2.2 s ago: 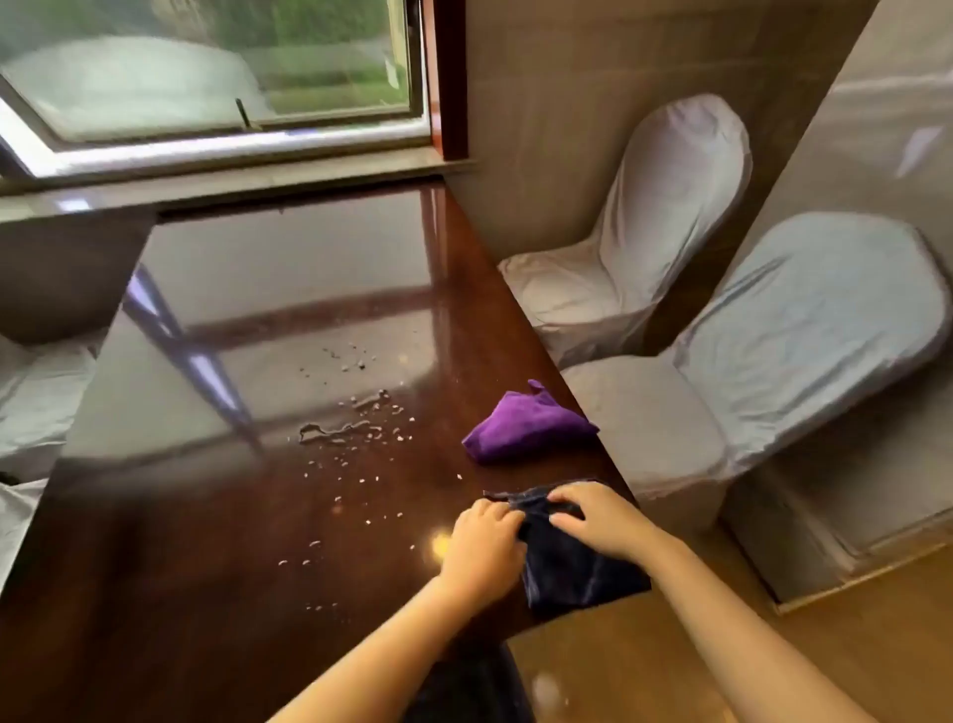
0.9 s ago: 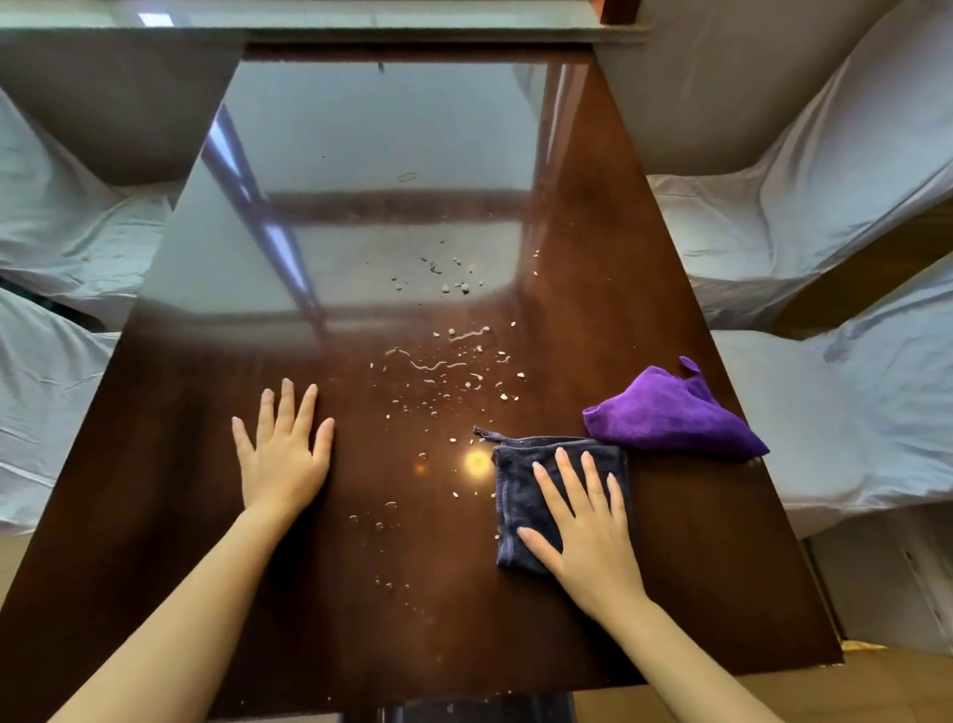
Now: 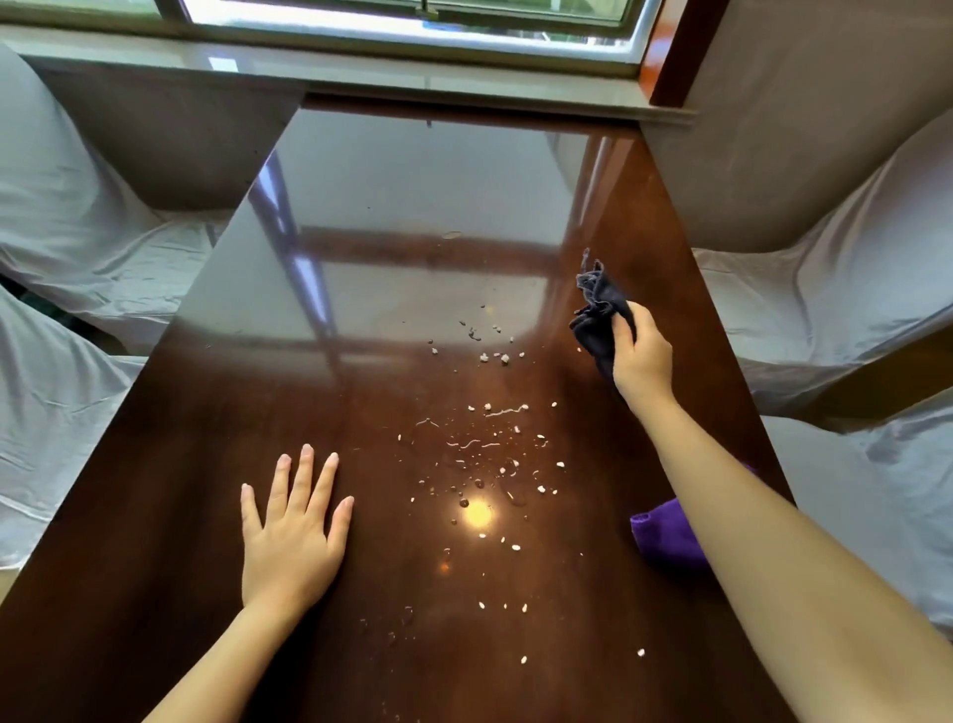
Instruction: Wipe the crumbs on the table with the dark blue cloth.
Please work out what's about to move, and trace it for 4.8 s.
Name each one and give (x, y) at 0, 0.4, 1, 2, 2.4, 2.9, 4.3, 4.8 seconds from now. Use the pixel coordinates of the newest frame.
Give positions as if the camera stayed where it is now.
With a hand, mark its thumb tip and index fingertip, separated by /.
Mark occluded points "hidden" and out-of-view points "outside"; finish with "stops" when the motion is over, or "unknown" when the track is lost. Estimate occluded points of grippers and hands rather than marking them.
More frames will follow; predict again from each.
dark blue cloth: (600, 321) (562, 334) (457, 342) (506, 483) (512, 381) (516, 469) (411, 617) outside
white crumbs: (506, 470) (506, 470) (508, 500) (515, 670) (515, 670) (515, 670) (544, 678) outside
left hand: (345, 501)/(323, 454) (348, 496)/(327, 462) (345, 499)/(327, 460) (344, 500)/(326, 453) (344, 500)/(326, 453) (346, 499)/(328, 453) (315, 589)/(303, 530) (335, 673)/(313, 604)
right hand: (619, 315)/(614, 305) (536, 328)/(548, 310) (424, 337)/(421, 317) (512, 484)/(507, 442) (509, 401)/(504, 366) (506, 501)/(498, 453) (412, 663)/(395, 606) outside

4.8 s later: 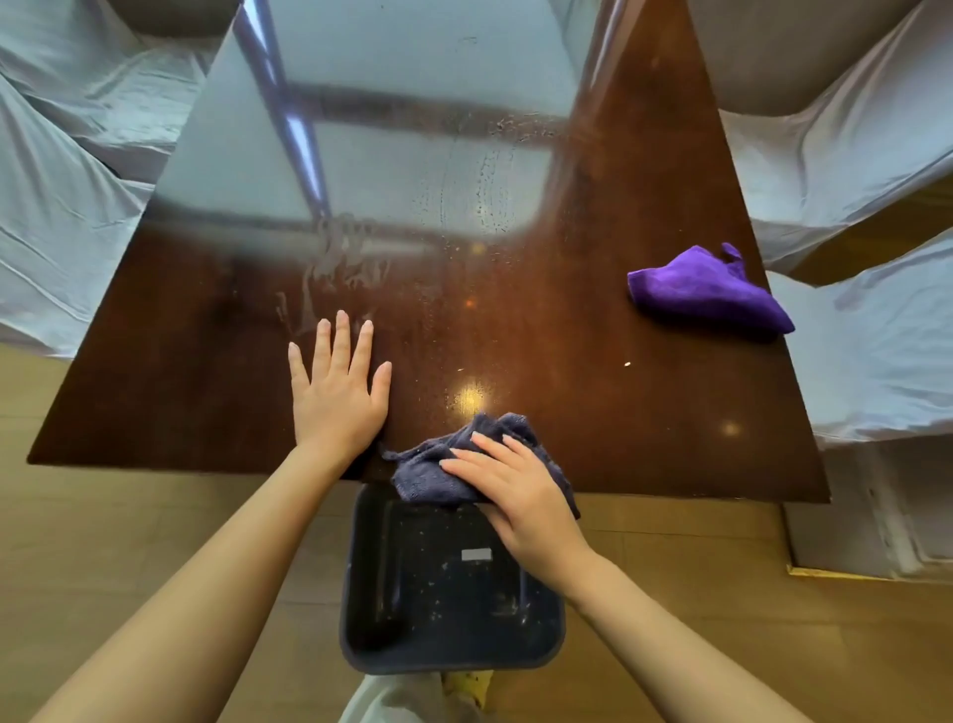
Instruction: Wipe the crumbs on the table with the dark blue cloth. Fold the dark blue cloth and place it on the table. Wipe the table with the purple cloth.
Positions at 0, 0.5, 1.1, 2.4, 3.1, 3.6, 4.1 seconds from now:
dark blue cloth: (474, 465) (609, 314) (523, 464) (647, 429) (712, 404) (708, 422) (708, 422)
purple cloth: (706, 292) (706, 292) (706, 292) (706, 292) (706, 292) (699, 280) (694, 267)
left hand: (383, 363)/(361, 320) (386, 364)/(363, 320) (385, 363)/(362, 319) (650, 406)/(672, 398) (736, 409)/(737, 392) (693, 309)/(696, 268) (684, 255)/(690, 211)
right hand: (474, 492)/(446, 452) (620, 327)/(614, 287) (535, 504)/(516, 461) (656, 433)/(653, 411) (757, 418)/(751, 392) (730, 308)/(738, 262) (727, 254)/(721, 231)

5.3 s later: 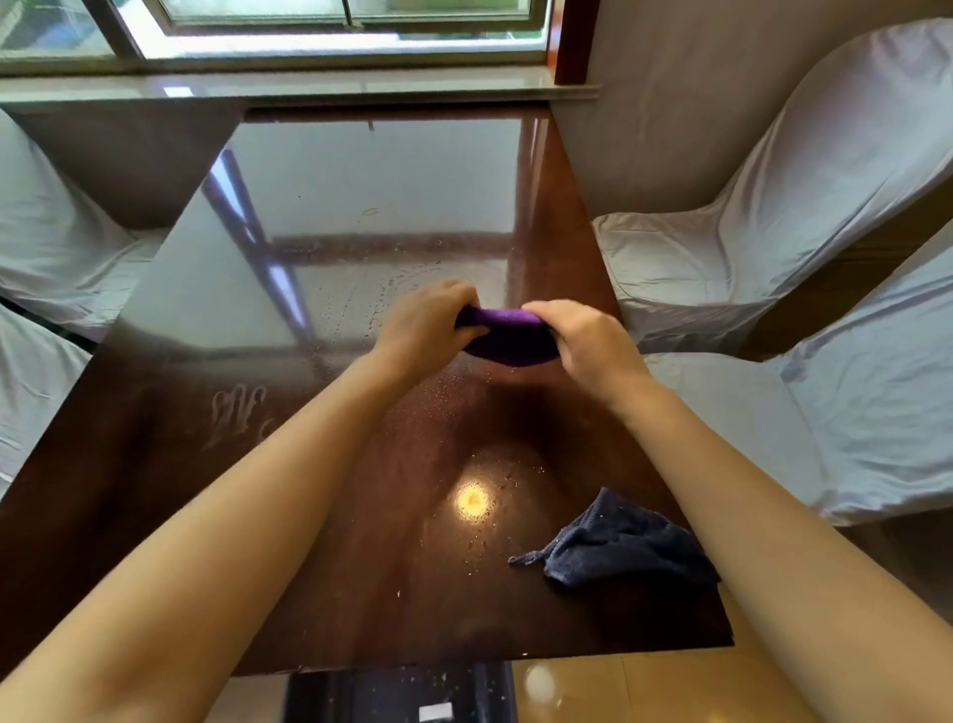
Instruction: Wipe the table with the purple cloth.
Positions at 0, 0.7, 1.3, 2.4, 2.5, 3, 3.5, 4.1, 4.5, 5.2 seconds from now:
purple cloth: (509, 334) (497, 433) (485, 350) (408, 260) (389, 263) (375, 298) (378, 394) (365, 382) (327, 296) (301, 431)
left hand: (482, 322)/(473, 310) (356, 381)/(346, 349) (317, 341)/(299, 319) (315, 341)/(297, 315) (315, 342)/(297, 315) (310, 340)/(297, 317) (280, 393)/(265, 363) (255, 409)/(240, 376) (254, 408)/(241, 376) (217, 493)/(203, 452)
right hand: (552, 331)/(524, 309) (462, 455)/(477, 395) (448, 355)/(475, 318) (369, 260)/(391, 234) (349, 264)/(370, 237) (342, 306)/(355, 277) (339, 407)/(354, 363) (317, 394)/(342, 351) (280, 302)/(306, 273) (259, 457)/(261, 408)

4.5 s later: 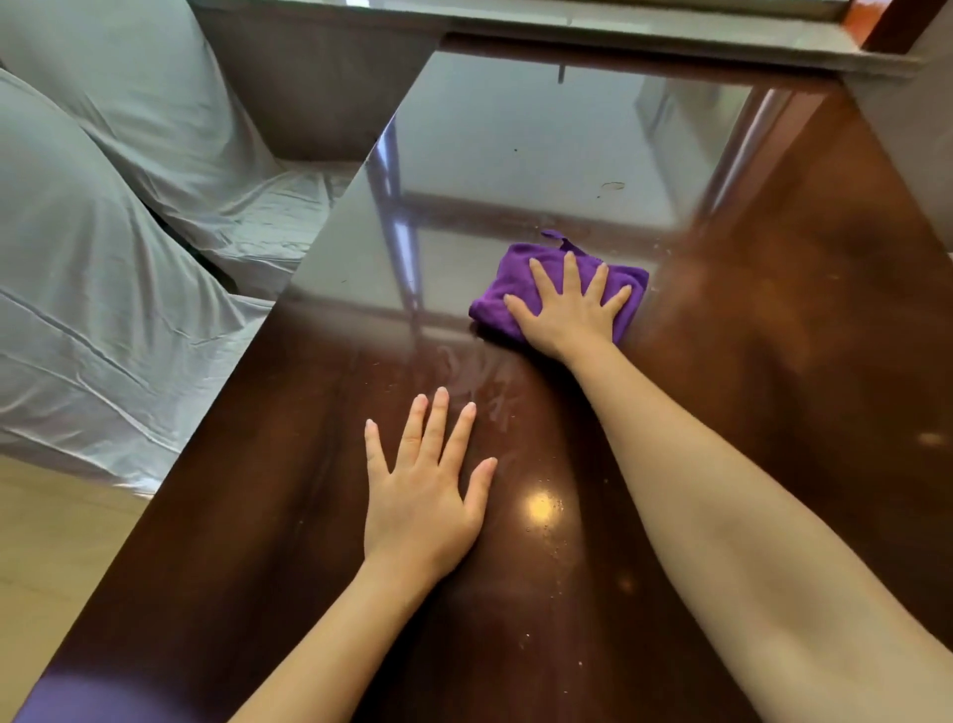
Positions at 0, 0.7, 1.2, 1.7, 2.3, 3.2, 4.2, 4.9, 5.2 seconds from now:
purple cloth: (560, 295) (551, 516) (531, 492) (432, 439) outside outside outside outside outside
left hand: (487, 458)/(464, 399) (449, 608)/(417, 517) outside/(390, 635) outside/(385, 628) outside/(387, 618) outside/(385, 619) outside/(383, 628) outside outside
right hand: (507, 294)/(539, 257) (500, 548)/(503, 465) (482, 510)/(488, 439) (383, 475)/(390, 405) outside outside/(785, 675) outside outside outside

